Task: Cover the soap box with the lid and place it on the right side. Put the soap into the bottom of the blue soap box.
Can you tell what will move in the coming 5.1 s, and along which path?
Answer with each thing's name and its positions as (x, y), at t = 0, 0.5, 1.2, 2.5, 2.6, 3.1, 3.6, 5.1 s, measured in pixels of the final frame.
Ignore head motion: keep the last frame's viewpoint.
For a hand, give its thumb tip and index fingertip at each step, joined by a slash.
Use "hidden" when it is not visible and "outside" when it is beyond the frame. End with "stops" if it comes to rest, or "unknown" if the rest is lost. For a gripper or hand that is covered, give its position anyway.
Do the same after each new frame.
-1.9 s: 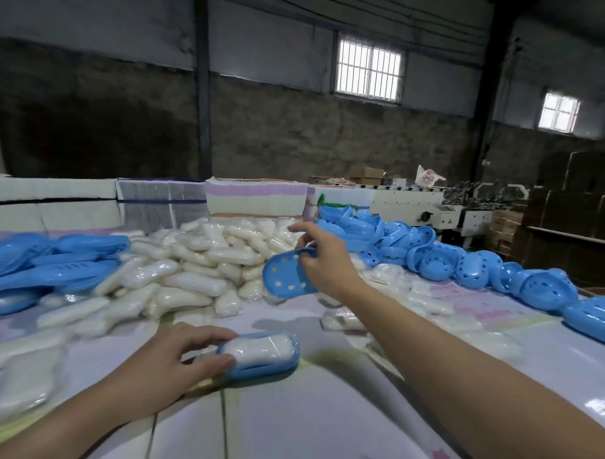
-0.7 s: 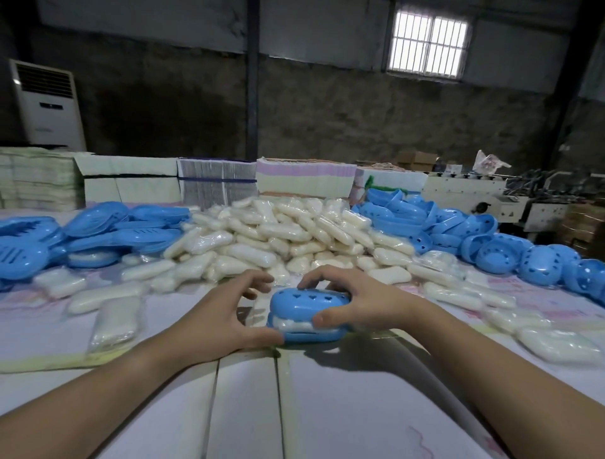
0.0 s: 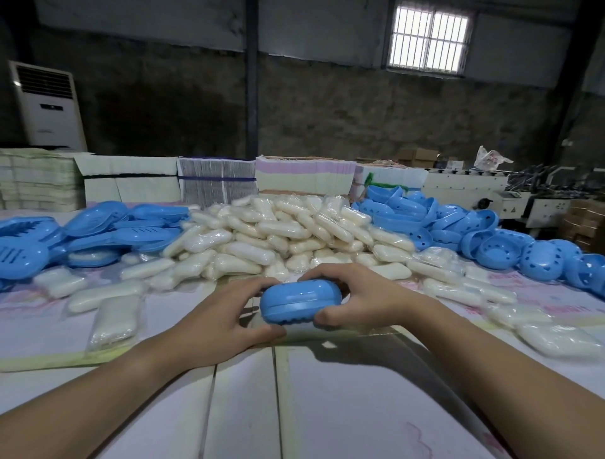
blue perforated soap box lid: (300, 294) (298, 291) (294, 288) hidden hidden hidden outside hidden
blue slotted soap box bottom: (301, 314) (298, 311) (294, 309) hidden hidden hidden outside hidden
right hand: (316, 317)/(299, 284) (310, 318)/(302, 283) (304, 313)/(301, 283) unknown

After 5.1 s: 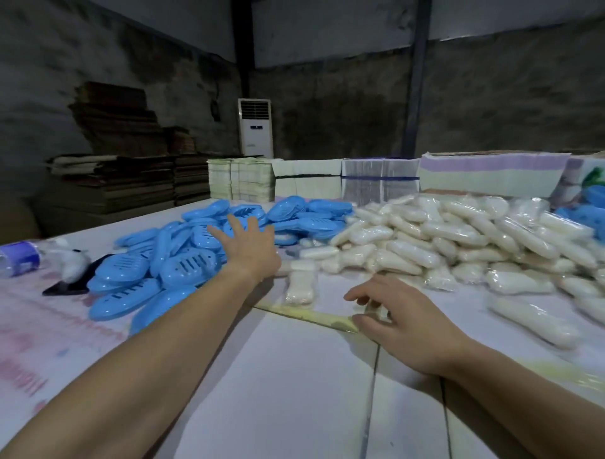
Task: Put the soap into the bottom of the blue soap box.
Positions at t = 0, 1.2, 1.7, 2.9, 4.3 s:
blue slotted soap box bottom: hidden (262, 259) (337, 236) (446, 323) (455, 332)
wrapped white soap bar: hidden hidden hidden (507, 305) (449, 308)
left hand: (266, 253)/(266, 233) (281, 277)/(264, 247) (353, 243)/(346, 239) (435, 330)/(434, 303) (435, 325)/(426, 312)
right hand: (353, 315)/(340, 300) (351, 319)/(340, 308) (384, 279)/(373, 273) (495, 315)/(491, 283) (462, 320)/(451, 289)

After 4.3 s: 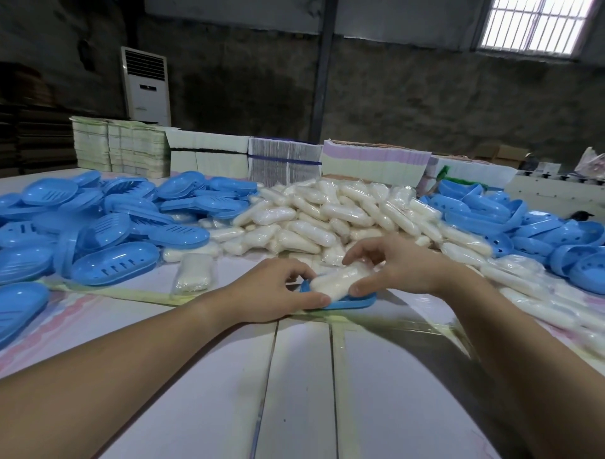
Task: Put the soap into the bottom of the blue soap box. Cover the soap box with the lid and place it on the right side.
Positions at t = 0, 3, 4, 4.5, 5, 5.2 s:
blue slotted soap box bottom: (345, 302) hidden hidden hidden hidden (363, 313)
wrapped white soap bar: (340, 281) hidden hidden hidden hidden (363, 298)

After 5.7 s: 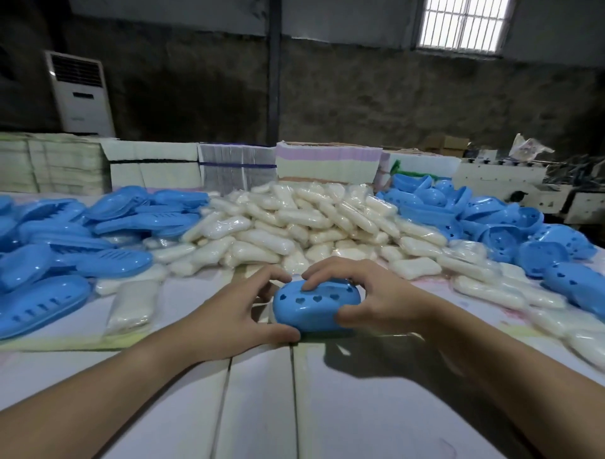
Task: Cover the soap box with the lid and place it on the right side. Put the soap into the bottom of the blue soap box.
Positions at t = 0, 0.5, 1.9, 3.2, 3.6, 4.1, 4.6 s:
blue slotted soap box bottom: (317, 332) (320, 332) (311, 302) hidden hidden hidden outside
blue perforated soap box lid: (317, 304) (319, 304) (310, 281) hidden hidden hidden outside
left hand: (298, 336)/(296, 281) (299, 330)/(305, 278) (293, 314)/(295, 283) unknown
right hand: (333, 315)/(302, 291) (339, 324)/(305, 286) (331, 309)/(325, 269) unknown

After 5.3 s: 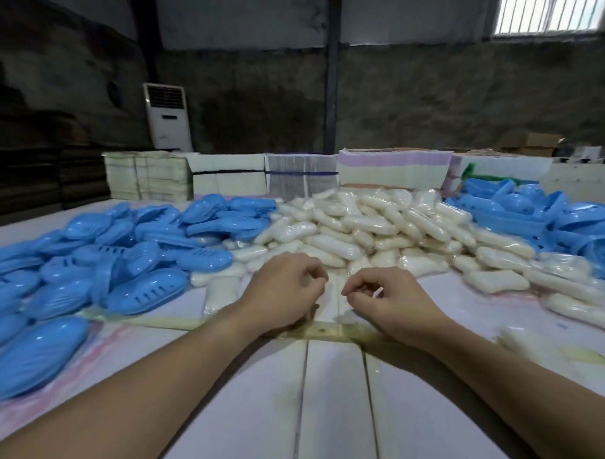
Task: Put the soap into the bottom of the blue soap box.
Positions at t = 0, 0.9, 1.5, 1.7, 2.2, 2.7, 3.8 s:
blue slotted soap box bottom: (204, 259) (232, 246) (342, 311) (351, 320) (373, 321) (375, 320) (370, 315)
wrapped white soap bar: hidden hidden hidden hidden hidden (410, 279) (381, 289)
left hand: (322, 276)/(328, 279) (239, 247)/(229, 238) (314, 274)/(320, 264) (340, 287)/(334, 293) (349, 322)/(345, 325) (356, 326)/(362, 283) (357, 321)/(349, 282)
right hand: (353, 297)/(342, 299) (349, 304)/(340, 308) (382, 283)/(371, 285) (406, 274)/(397, 269) (404, 277)/(405, 256) (401, 293)/(398, 261) (390, 274)/(399, 263)

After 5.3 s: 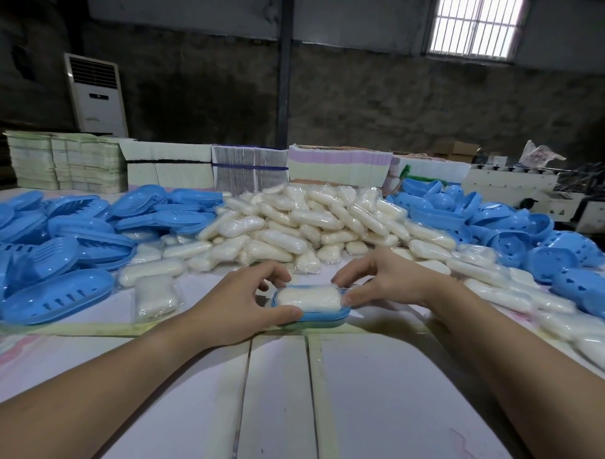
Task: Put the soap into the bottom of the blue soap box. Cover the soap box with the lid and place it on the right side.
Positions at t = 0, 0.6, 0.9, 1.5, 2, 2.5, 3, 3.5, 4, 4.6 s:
blue slotted soap box bottom: (312, 316) (321, 314) (326, 310) (325, 312) (323, 312) (323, 312) (321, 307) (320, 302) (318, 297) (313, 293)
wrapped white soap bar: (309, 299) (317, 297) (320, 295) (321, 296) (324, 298) (324, 298) hidden hidden hidden hidden
blue perforated soap box lid: (437, 220) (437, 220) (437, 220) (368, 199) (304, 239) (307, 260) (320, 292) (322, 295) (318, 280) (313, 273)
left hand: (299, 311)/(291, 284) (304, 313)/(297, 289) (307, 313)/(299, 285) (305, 316)/(301, 284) (301, 285)/(284, 233) (301, 298)/(292, 243) (306, 315)/(309, 273) (308, 312)/(315, 274) (311, 310)/(309, 272) (299, 296)/(297, 272)
right hand: (342, 300)/(335, 289) (392, 226)/(387, 213) (423, 221)/(432, 202) (372, 198)/(371, 200) (332, 245)/(325, 243) (337, 255)/(333, 235) (343, 309)/(329, 274) (342, 317)/(330, 274) (337, 300)/(339, 294) (332, 297)/(339, 287)

